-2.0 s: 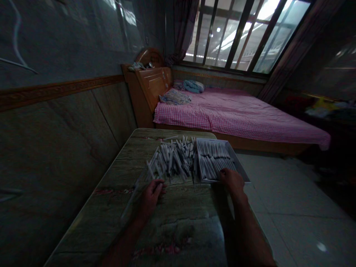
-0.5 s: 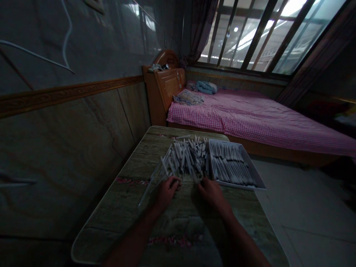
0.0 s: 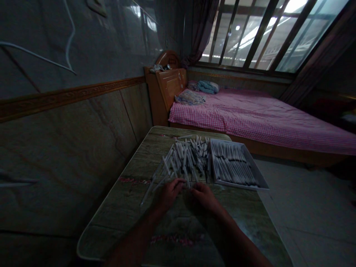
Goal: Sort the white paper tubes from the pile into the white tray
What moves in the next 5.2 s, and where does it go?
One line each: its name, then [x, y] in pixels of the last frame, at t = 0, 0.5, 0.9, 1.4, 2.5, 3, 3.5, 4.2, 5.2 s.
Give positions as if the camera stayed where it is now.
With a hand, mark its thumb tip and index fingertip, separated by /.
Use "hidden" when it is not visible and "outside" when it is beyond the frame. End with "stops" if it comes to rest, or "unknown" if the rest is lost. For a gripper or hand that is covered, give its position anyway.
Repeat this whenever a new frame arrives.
white pen tube: [187, 180] [182, 174] [161, 171] [161, 171] [167, 173] [168, 173] [173, 175] [175, 176] [175, 178]
left hand: [183, 184]/[186, 182] [182, 183]/[181, 175] [165, 170]/[165, 172] [167, 172]/[167, 173] [174, 173]/[172, 173] [173, 173]/[172, 173] [178, 177]/[176, 175] [180, 178]/[178, 176] [183, 180]/[180, 179]
right hand: [190, 190]/[193, 193] [190, 189]/[190, 195] [193, 196]/[196, 202] [194, 199]/[196, 203] [204, 177]/[199, 174] [203, 177]/[201, 178] [188, 181]/[186, 180] [189, 182]/[187, 181] [188, 183]/[185, 186]

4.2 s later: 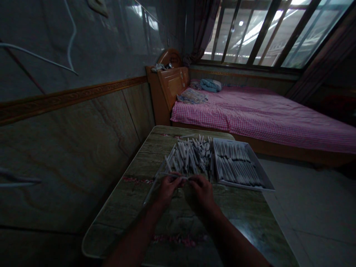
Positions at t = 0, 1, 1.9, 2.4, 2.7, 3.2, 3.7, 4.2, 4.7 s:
white pen tube: [177, 176] [177, 178] [178, 177] [179, 178] [178, 178] [178, 180] [197, 172] [195, 172] [193, 171]
left hand: [183, 178]/[180, 176] [185, 180]/[183, 179] [185, 179]/[182, 179] [186, 180]/[183, 180] [185, 180]/[182, 180] [187, 183]/[183, 183] [179, 176]/[179, 173] [173, 173]/[179, 170] [177, 180]/[180, 174]
right hand: [191, 182]/[189, 181] [191, 183]/[187, 186] [190, 180]/[188, 185] [191, 181]/[190, 188] [189, 182]/[190, 188] [186, 187]/[186, 188] [198, 174]/[196, 177] stops

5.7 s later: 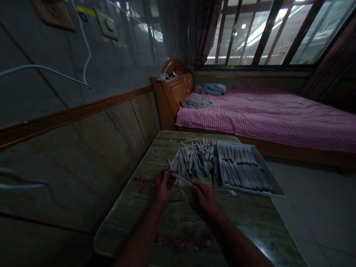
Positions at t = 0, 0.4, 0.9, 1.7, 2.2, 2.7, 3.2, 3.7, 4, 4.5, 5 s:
white pen tube: [182, 179] [183, 180] [183, 182] [228, 170] [249, 179] [249, 180] [248, 180] hidden hidden hidden hidden
white pen tube: [200, 176] [200, 176] [200, 176] [200, 176] [200, 176] [200, 176] [200, 176] [200, 176] [200, 176] [193, 177] [174, 177]
left hand: [167, 171]/[168, 171] [169, 172]/[168, 172] [173, 173]/[172, 173] [177, 176]/[175, 171] [182, 178]/[180, 175] [185, 179]/[183, 177] [186, 180]/[185, 179] [179, 176]/[180, 178] [182, 177]/[182, 180] [188, 183]/[189, 181] [179, 175]/[179, 177]
right hand: [194, 187]/[190, 186] [194, 187]/[189, 186] [193, 190]/[190, 192] [228, 172]/[226, 173] [255, 182]/[254, 186] [254, 185]/[254, 188] [253, 183]/[254, 186] [238, 176]/[238, 178] [203, 184]/[205, 184] [203, 189]/[203, 190] [200, 180]/[203, 178]

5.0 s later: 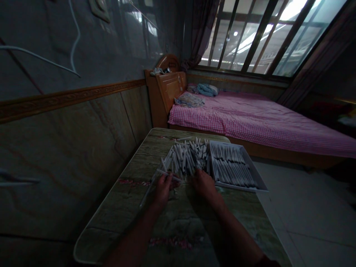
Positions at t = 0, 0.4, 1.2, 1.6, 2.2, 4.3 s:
left hand: [174, 173]/[173, 175] [176, 174]/[173, 174] [169, 170]/[167, 173] [167, 170]/[166, 173] [168, 171]/[167, 173] [177, 175]/[174, 174]
right hand: [193, 178]/[196, 176] [198, 179]/[198, 180] [194, 191]/[195, 193] [195, 193]/[194, 193] [195, 192]/[195, 195] [188, 180]/[187, 179]

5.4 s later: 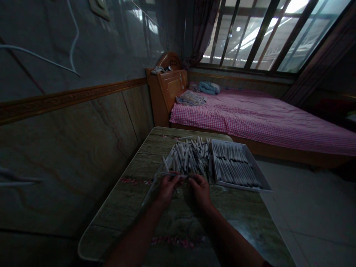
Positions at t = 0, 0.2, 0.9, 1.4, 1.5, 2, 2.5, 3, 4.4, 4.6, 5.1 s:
white pen tube: [176, 175] [176, 175] [176, 176] [176, 176] [177, 177] [177, 177] [178, 178] [178, 177] [202, 170] [200, 170] [198, 168]
left hand: [180, 176]/[177, 174] [181, 176]/[178, 175] [183, 178]/[180, 177] [183, 178]/[180, 177] [184, 179]/[180, 178] [184, 179]/[180, 178] [182, 179]/[179, 178] [181, 179]/[178, 178] [179, 173]/[188, 170] [173, 175]/[181, 173] [181, 171]/[182, 169]
right hand: [189, 179]/[188, 177] [190, 179]/[189, 178] [191, 180]/[187, 181] [190, 179]/[187, 182] [189, 180]/[186, 183] [189, 180]/[186, 187] [190, 178]/[188, 187] [188, 181]/[188, 188] [205, 171]/[199, 178] [204, 171]/[200, 179] [201, 171]/[199, 180]

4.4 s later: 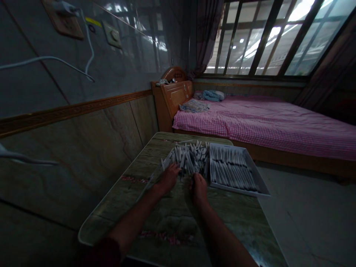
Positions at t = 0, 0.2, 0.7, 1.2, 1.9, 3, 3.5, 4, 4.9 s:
white pen tube: [194, 170] [193, 170] [191, 169] [184, 172] [174, 175] [173, 178] [172, 179] [171, 180] [238, 179]
left hand: [174, 174]/[183, 172] [169, 175]/[177, 174] [177, 172]/[178, 170] [169, 171]/[165, 169] [160, 171]/[160, 169] [161, 171]/[161, 170] [164, 172]/[163, 171] [165, 171]/[164, 167] [172, 174]/[171, 171]
right hand: [196, 170]/[192, 179] [195, 171]/[193, 180] [193, 171]/[192, 180] [187, 176]/[185, 176] unknown

